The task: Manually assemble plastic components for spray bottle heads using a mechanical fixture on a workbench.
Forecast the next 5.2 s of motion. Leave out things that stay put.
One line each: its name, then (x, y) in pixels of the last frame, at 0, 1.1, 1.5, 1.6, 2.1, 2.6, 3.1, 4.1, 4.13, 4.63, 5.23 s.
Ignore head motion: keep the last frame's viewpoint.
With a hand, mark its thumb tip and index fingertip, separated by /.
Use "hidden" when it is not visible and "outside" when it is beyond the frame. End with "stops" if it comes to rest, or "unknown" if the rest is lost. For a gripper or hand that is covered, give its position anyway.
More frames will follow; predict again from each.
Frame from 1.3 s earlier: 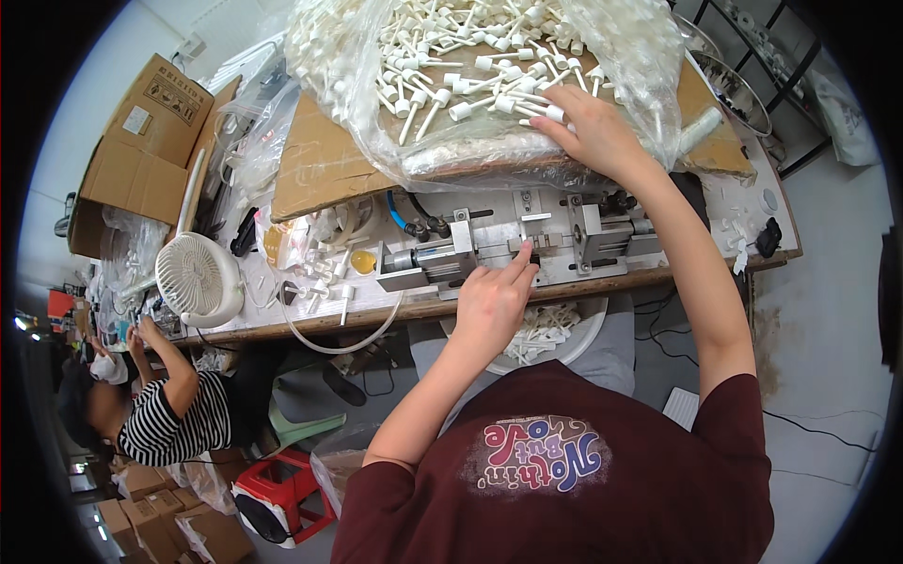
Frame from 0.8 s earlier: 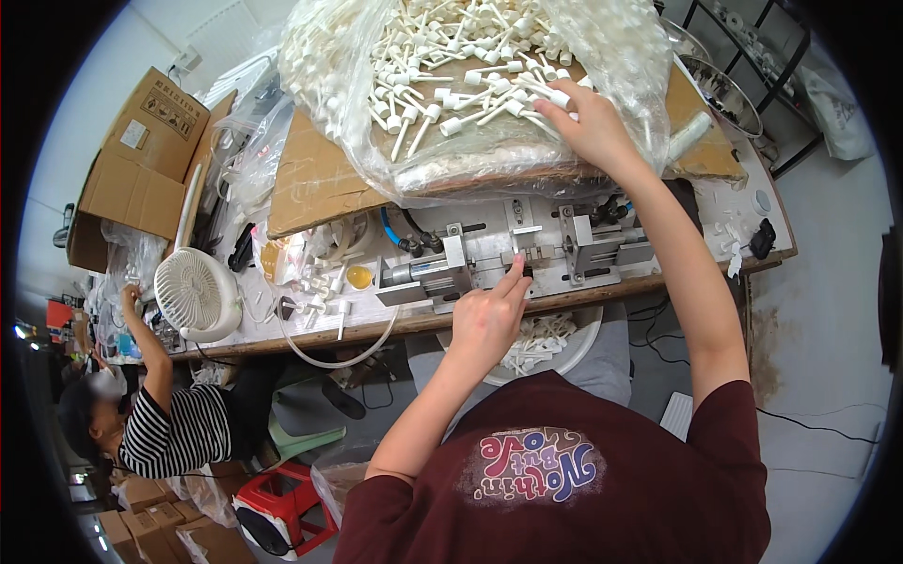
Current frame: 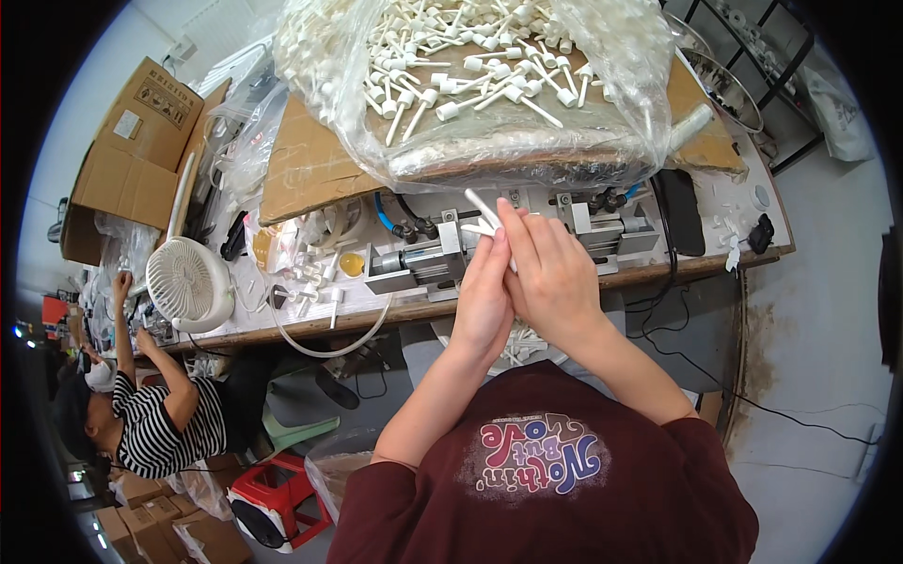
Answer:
white plastic spray head with stem: (480, 230) (541, 262) (515, 262) (515, 257) (513, 244) hidden hidden hidden hidden hidden hidden
white plastic spray head with stem: (451, 110) (469, 110) (476, 110) (476, 113) (487, 127) (516, 266) (514, 245) hidden hidden hidden hidden
white plastic spray head with stem: hidden hidden (500, 123) (500, 123) (500, 123) (500, 123) (463, 128) (493, 170) (490, 202) (509, 249) (514, 244)
white plastic spray head with stem: hidden hidden hidden hidden hidden hidden (485, 108) (570, 164) (566, 192) (585, 256) (586, 273)
white plastic spray head with stem: hidden hidden hidden hidden hidden hidden hidden (593, 170) (590, 195) (606, 255) (604, 272)
left hand: (498, 231)/(521, 210) (490, 98)/(475, 91) (479, 120)/(473, 94) (467, 127)/(466, 106) (489, 139)/(477, 119) (519, 287)/(520, 262) (518, 291)/(522, 270) (488, 264)/(478, 210) (468, 252)/(469, 203) (518, 295)/(521, 272) (521, 290)/(526, 269)
right hand: (508, 252)/(510, 198) (543, 288)/(545, 264) (521, 300)/(520, 282) (522, 296)/(521, 279) (529, 290)/(525, 276) (520, 100)/(496, 78) (514, 104)/(497, 93) (559, 175)/(550, 149) (561, 206)/(550, 179) (583, 244)/(577, 232) (569, 258)/(575, 237)

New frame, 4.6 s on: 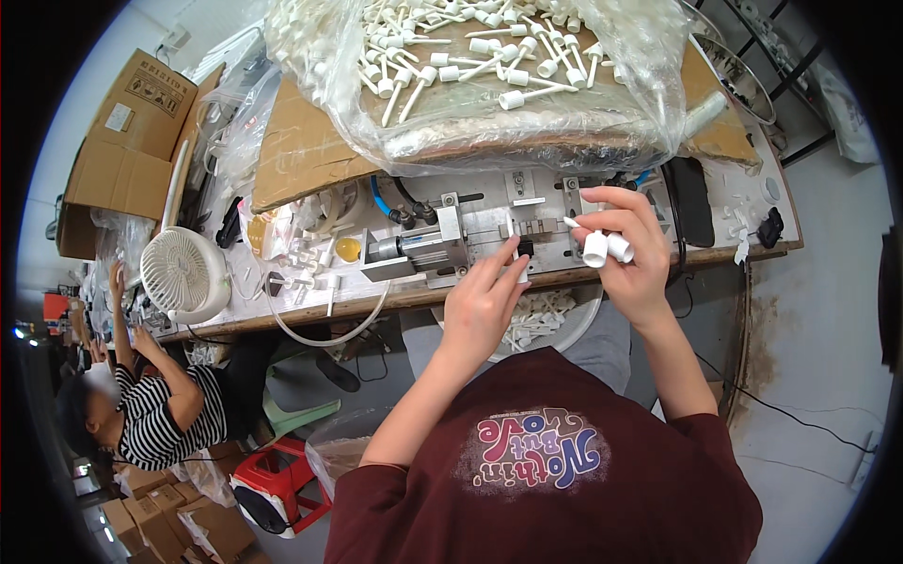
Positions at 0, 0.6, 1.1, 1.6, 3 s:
white plastic spray head with stem: (593, 245) (593, 263) (560, 269) (549, 270) (517, 234)
white plastic spray head with stem: (615, 245) (612, 263) (573, 236) (568, 289) (567, 259)
left hand: (521, 283)/(524, 259) (524, 277)/(529, 255) (550, 300)/(539, 270) (540, 295)/(546, 273) (518, 285)/(523, 254)
right hand: (590, 233)/(585, 220) (576, 247)/(582, 225) (569, 272)/(559, 241) (554, 279)/(538, 246) (556, 277)/(567, 251)

